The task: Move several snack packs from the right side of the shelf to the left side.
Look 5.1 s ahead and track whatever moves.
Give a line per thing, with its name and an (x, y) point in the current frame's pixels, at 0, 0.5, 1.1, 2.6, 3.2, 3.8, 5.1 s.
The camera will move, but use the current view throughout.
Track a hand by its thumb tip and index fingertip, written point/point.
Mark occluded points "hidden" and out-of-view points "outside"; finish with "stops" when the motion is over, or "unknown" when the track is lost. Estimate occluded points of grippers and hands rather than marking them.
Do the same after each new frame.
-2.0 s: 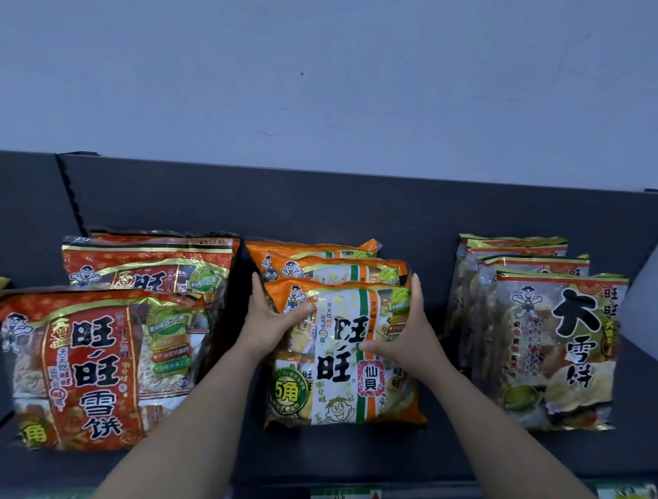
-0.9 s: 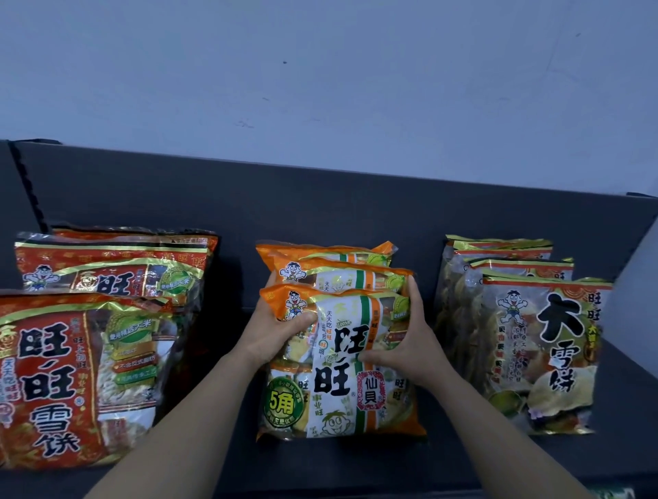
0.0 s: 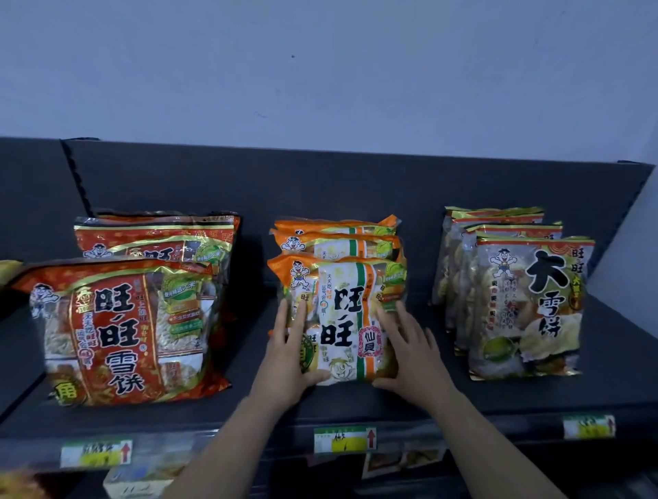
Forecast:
red mini bun pouch with bee: hidden hidden outside outside outside outside (39, 256)
left hand: (332, 372)/(300, 298) (326, 335)/(323, 253) (259, 320)/(231, 287) outside outside outside (8, 263)/(19, 244)
right hand: (368, 379)/(382, 306) (378, 310)/(378, 254) (305, 310)/(309, 268) outside outside outside (24, 272)/(39, 261)

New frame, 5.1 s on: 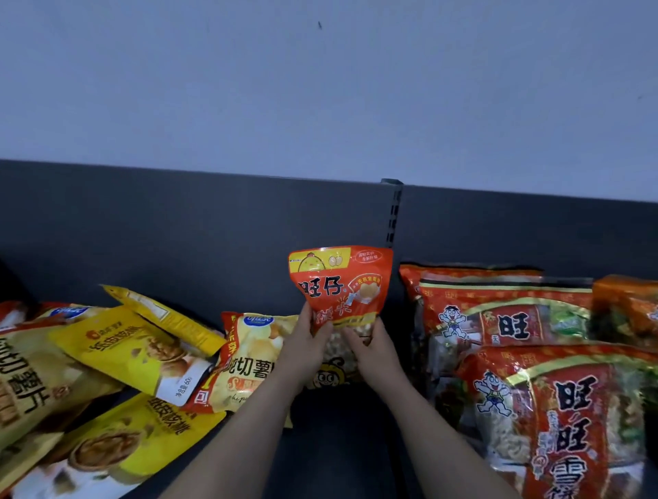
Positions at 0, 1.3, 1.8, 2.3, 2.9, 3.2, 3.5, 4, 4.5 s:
yellow potato chip bag: (252, 360) (252, 360) (252, 360) (256, 367) (250, 363) (247, 364) (233, 360) (228, 360) (228, 343)
pair of yellow walnut pouches: (139, 345) (139, 345) (139, 345) (135, 343) (137, 343) (148, 305) (52, 233) outside (115, 350)
left hand: (331, 319)/(323, 294) (299, 281)/(296, 282) (245, 352)/(225, 352) (183, 348)/(156, 355) (166, 324)/(153, 346) (160, 296)/(150, 315) (49, 236)/(37, 259) (71, 281)/(30, 266) (221, 354)/(212, 336)
right hand: (342, 329)/(349, 316) (330, 360)/(353, 333) (334, 363)/(354, 349) (256, 382)/(271, 358) (253, 380)/(273, 350) (270, 361)/(276, 359) (250, 358)/(256, 354) (237, 349)/(253, 345) (231, 342)/(251, 318)

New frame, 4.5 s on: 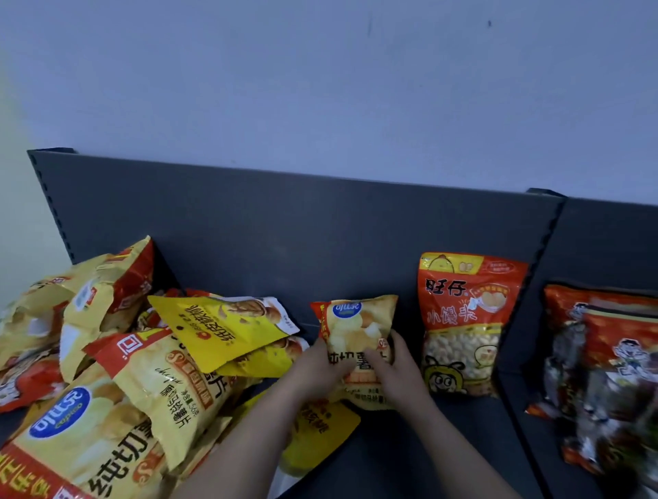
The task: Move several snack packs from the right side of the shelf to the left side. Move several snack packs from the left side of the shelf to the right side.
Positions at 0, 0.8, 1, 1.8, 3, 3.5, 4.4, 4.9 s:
yellow potato chip bag: (358, 348) (365, 326) (364, 327) (367, 292) stops
yellow potato chip bag: (77, 448) (77, 448) (77, 448) (77, 448) (110, 434) (47, 416) (413, 355) (368, 352)
yellow potato chip bag: (170, 386) (170, 386) (170, 386) (170, 386) (161, 366) (162, 411) stops
left hand: (354, 358)/(338, 338) (353, 347)/(332, 322) (365, 364)/(341, 328) (280, 462)/(266, 408) outside outside (384, 350)/(346, 285) (347, 347)/(330, 307)
right hand: (365, 348)/(378, 325) (370, 352)/(395, 323) (373, 360)/(394, 335) (326, 451)/(332, 402) (173, 418)/(184, 369) (145, 445)/(118, 436) (409, 388)/(443, 350) (362, 376)/(383, 343)

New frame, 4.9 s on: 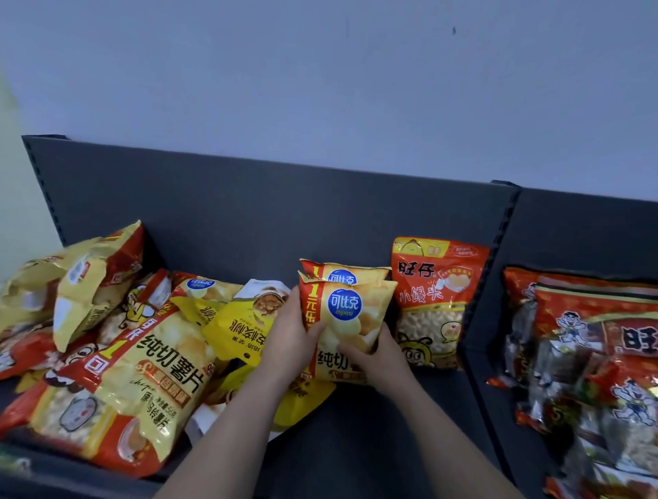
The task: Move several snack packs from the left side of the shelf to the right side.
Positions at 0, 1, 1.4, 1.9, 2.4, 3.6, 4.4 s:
yellow potato chip bag: (154, 370) (154, 370) (116, 371) (144, 361) (143, 369) (148, 396) (148, 396)
red mini bun pouch with cow mascot: (77, 417) (77, 417) (77, 417) (16, 419) outside (138, 264) (447, 336)
left hand: (324, 320)/(309, 284) (118, 347)/(88, 323) (52, 397)/(16, 415) (76, 390)/(62, 397) outside (87, 283)/(87, 279) (423, 379)/(411, 336)
right hand: (337, 346)/(358, 319) (181, 340)/(205, 291) (79, 393)/(119, 318) (105, 383)/(135, 327) (98, 392)/(136, 330) (170, 302)/(194, 275) (460, 364)/(473, 336)

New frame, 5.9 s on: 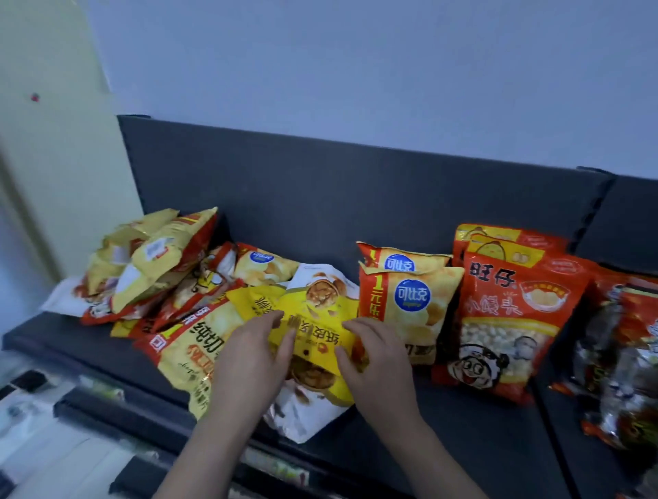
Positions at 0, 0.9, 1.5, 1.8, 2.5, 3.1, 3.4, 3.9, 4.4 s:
yellow potato chip bag: (195, 350) (192, 359) (180, 317) (325, 329) (401, 344) (398, 350) (404, 351) stops
left hand: (295, 326)/(282, 306) (182, 340)/(160, 337) (134, 318)/(148, 286) (271, 332)/(284, 302) (380, 372)/(366, 322) (373, 368)/(344, 319) (357, 350)/(336, 306) (218, 337)/(198, 298) (104, 284)/(85, 253)
right hand: (337, 345)/(342, 324) (259, 347)/(263, 334) (250, 323)/(249, 331) (320, 349)/(350, 330) (398, 382)/(443, 327) (388, 392)/(447, 336) (422, 375)/(455, 337) (264, 355)/(284, 319) (155, 262)/(187, 227)

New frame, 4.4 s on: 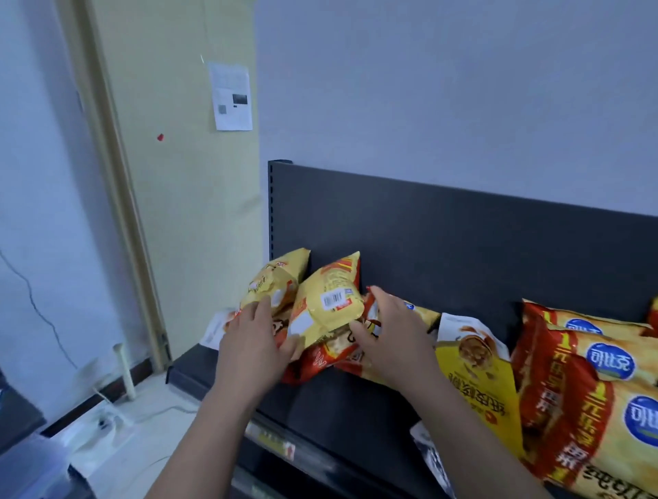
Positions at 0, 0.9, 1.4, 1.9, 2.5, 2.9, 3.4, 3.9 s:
yellow potato chip bag: (275, 283) (291, 245) (406, 259) (439, 287) (403, 284) (372, 291) stops
yellow potato chip bag: (327, 298) (348, 273) (467, 324) (482, 336) (490, 340) stops
red mini bun pouch with cow mascot: (271, 337) (271, 337) (271, 337) (271, 337) (271, 337) (280, 320) (279, 312) (294, 288)
left hand: (296, 332)/(273, 298) (269, 257)/(271, 240) (377, 280)/(385, 255) (448, 312)/(425, 264) (281, 305)/(268, 285) (271, 317)/(265, 326) (265, 308)/(255, 295) (287, 297)/(301, 299)
right hand: (351, 315)/(372, 279) (380, 278)/(381, 264) (506, 324)/(514, 309) (506, 347)/(524, 324) (365, 298)/(374, 282) (296, 325)/(309, 323) (287, 314)/(300, 304) (305, 323)/(315, 296)

